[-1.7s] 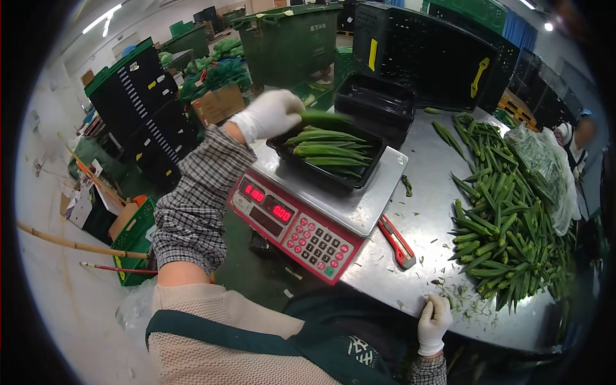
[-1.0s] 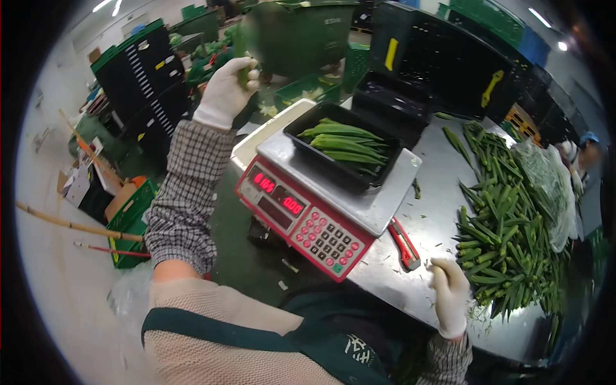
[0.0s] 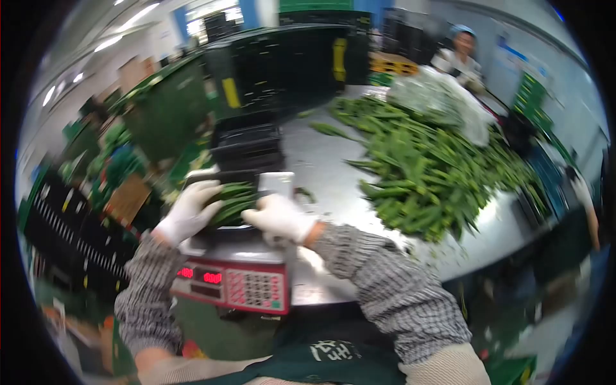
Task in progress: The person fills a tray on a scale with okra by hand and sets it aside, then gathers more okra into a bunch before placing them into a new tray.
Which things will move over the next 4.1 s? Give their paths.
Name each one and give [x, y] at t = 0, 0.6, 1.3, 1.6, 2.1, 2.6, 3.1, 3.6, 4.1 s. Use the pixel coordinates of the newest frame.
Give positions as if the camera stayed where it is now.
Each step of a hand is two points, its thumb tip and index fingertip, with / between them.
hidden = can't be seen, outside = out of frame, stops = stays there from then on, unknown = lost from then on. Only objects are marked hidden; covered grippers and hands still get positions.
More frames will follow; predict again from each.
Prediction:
black tray filled with okra: [229, 201] [413, 189] [517, 223] [517, 221] stops
empty black plastic tray: [246, 133] [246, 133] [255, 132] [246, 102] [224, 214] stops
okra pod: hidden hidden hidden hidden hidden [388, 204] [409, 220] [396, 235] [378, 248]
left hand: [218, 205]/[219, 189] [242, 164]/[239, 144] [243, 145]/[246, 140] [235, 132]/[234, 123] [313, 283]/[312, 251] [397, 272]/[402, 271] [376, 251]/[388, 249] stops
right hand: [247, 213]/[262, 222] [458, 218]/[451, 223] [522, 241]/[521, 244] [509, 244]/[515, 236] [397, 194]/[394, 184] [398, 215]/[393, 197] [415, 217]/[401, 216] [402, 229]/[390, 229] [388, 240]/[386, 240]

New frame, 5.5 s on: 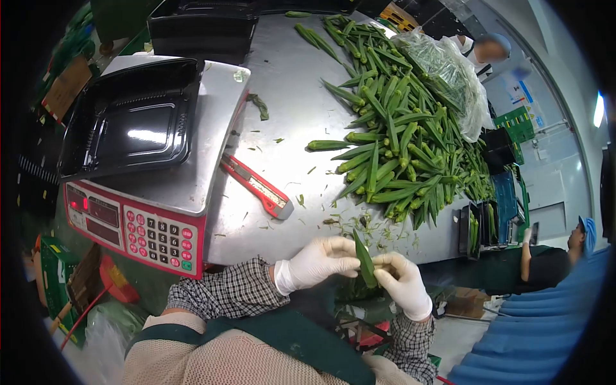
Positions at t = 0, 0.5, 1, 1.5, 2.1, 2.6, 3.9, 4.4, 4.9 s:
okra pod: hidden hidden hidden [393, 78] [443, 84] [407, 293] hidden hidden hidden
bunch of okra pods: hidden hidden hidden hidden hidden hidden [437, 148] [375, 159] [354, 164]
left hand: [356, 263]/[365, 253] [395, 228]/[403, 226] [357, 164]/[371, 169] [353, 162]/[366, 166] [355, 163]/[368, 167] [368, 170]/[381, 175] [365, 171]/[379, 177] [377, 177]/[383, 173] [367, 175]/[370, 169]
right hand: [371, 274]/[371, 259] [423, 269]/[430, 256] [413, 98]/[421, 92] [383, 88]/[401, 72] [452, 82]/[454, 81] [458, 245]/[461, 237] [453, 171]/[452, 166] [385, 195]/[398, 183] [408, 142]/[413, 135]

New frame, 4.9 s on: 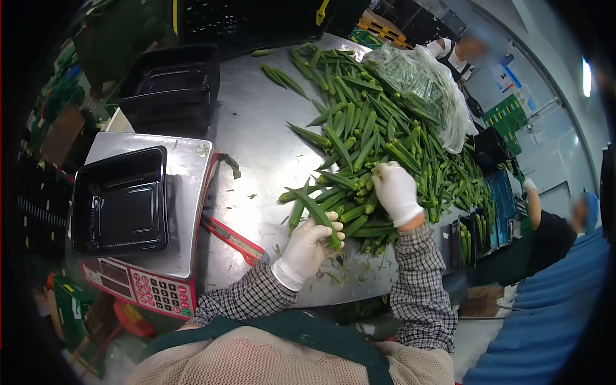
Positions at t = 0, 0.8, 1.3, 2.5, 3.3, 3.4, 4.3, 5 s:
bunch of okra pods: [317, 216] [318, 220] [315, 222] [315, 217] [326, 226] [332, 230] [322, 222] [324, 220]
okra pod: hidden hidden hidden hidden [438, 276] [426, 293] hidden hidden
left hand: [329, 225]/[334, 217] [337, 228]/[347, 217] [330, 220]/[341, 217] [326, 221]/[335, 213] [334, 225]/[344, 216] [338, 229]/[349, 220] [324, 217]/[338, 210] [327, 218]/[338, 211]
right hand: [377, 178]/[381, 170] [357, 237]/[362, 221] [434, 191]/[428, 189] [334, 238]/[337, 225] [447, 290]/[453, 274] [446, 290]/[454, 274] [432, 264]/[439, 248] [409, 228]/[402, 229]

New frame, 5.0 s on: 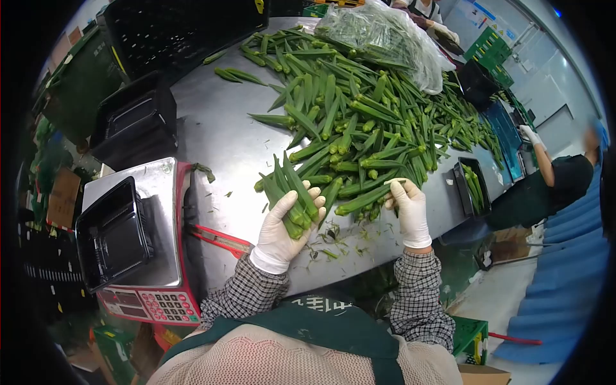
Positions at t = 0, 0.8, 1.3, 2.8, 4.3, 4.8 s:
bunch of okra pods: [291, 197] [329, 219] [326, 218] [298, 203] [323, 219] [310, 211]
okra pod: [365, 199] [348, 218] [344, 214] [373, 198] [391, 252] hidden
left hand: [291, 195]/[306, 184] [337, 233]/[351, 219] [337, 233]/[349, 217] [307, 203]/[314, 193] [332, 228]/[343, 216] [315, 211]/[325, 204]
right hand: [393, 183]/[386, 186] [359, 183]/[352, 186] [352, 193]/[344, 190] [404, 195]/[403, 189] [411, 227]/[401, 215] [402, 177]/[403, 169]

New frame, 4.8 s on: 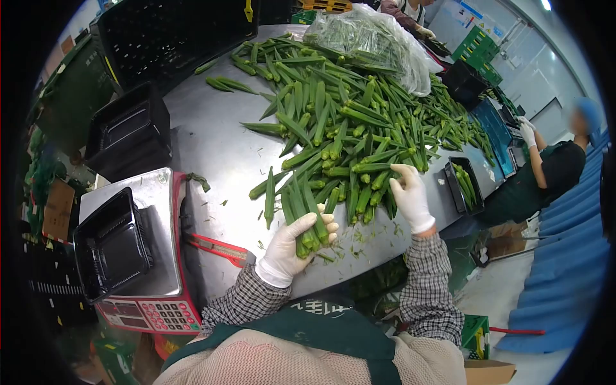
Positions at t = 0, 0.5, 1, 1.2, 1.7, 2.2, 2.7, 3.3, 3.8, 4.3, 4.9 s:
bunch of okra pods: [305, 216] [305, 216] [317, 220] [318, 220] [316, 219] [313, 219] [312, 219] hidden hidden [312, 215] [309, 214]
okra pod: [373, 167] [372, 193] [352, 214] [349, 224] hidden hidden hidden hidden hidden hidden hidden
okra pod: hidden hidden hidden hidden hidden hidden hidden hidden [386, 172] [386, 172] [397, 186]
left hand: [310, 215]/[319, 208] [310, 216]/[322, 209] [320, 219]/[336, 217] [320, 221]/[339, 218] [322, 230]/[336, 216] [320, 230]/[332, 209] [313, 229]/[325, 206] unknown
right hand: [394, 179]/[394, 171] [391, 175]/[388, 181] [373, 185]/[373, 197] [366, 191]/[367, 203] [408, 152]/[416, 142] [417, 185]/[421, 176] [346, 226]/[345, 213] [389, 159]/[392, 163] [406, 167]/[399, 167] [411, 189]/[410, 183] [406, 181]/[400, 166]

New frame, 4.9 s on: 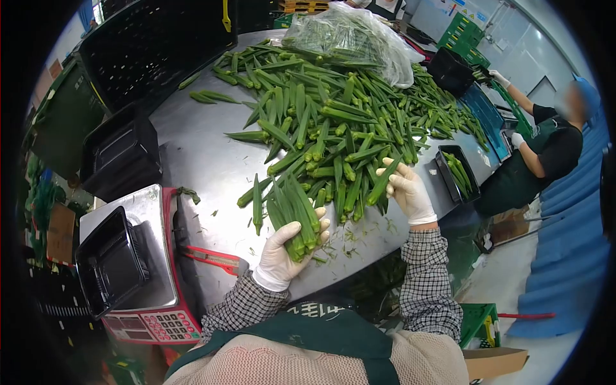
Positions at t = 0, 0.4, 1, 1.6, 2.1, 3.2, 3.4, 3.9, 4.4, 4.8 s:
bunch of okra pods: [293, 218] [294, 217] [311, 226] [297, 219] stops
okra pod: [383, 181] [382, 190] [330, 221] hidden hidden hidden hidden hidden hidden hidden
okra pod: hidden hidden hidden [379, 180] [387, 190] hidden hidden hidden hidden hidden
pair of okra pods: hidden hidden hidden hidden hidden hidden [388, 173] [398, 181] [402, 191] [412, 194]
left hand: [296, 225]/[309, 204] [297, 224]/[311, 206] [313, 230]/[325, 215] [296, 226]/[314, 210] [294, 225]/[311, 204] [306, 231]/[316, 215] [300, 226]/[316, 213] [296, 223]/[318, 213] [294, 221]/[316, 213] [293, 220]/[314, 211]
right hand: [391, 175]/[385, 160] [394, 183]/[383, 163] [337, 210]/[321, 189] [384, 197]/[390, 192] [426, 193]/[418, 192] [322, 260]/[313, 240] [377, 197]/[385, 182] [413, 191]/[405, 189] [426, 196]/[420, 196] [417, 192]/[424, 190]

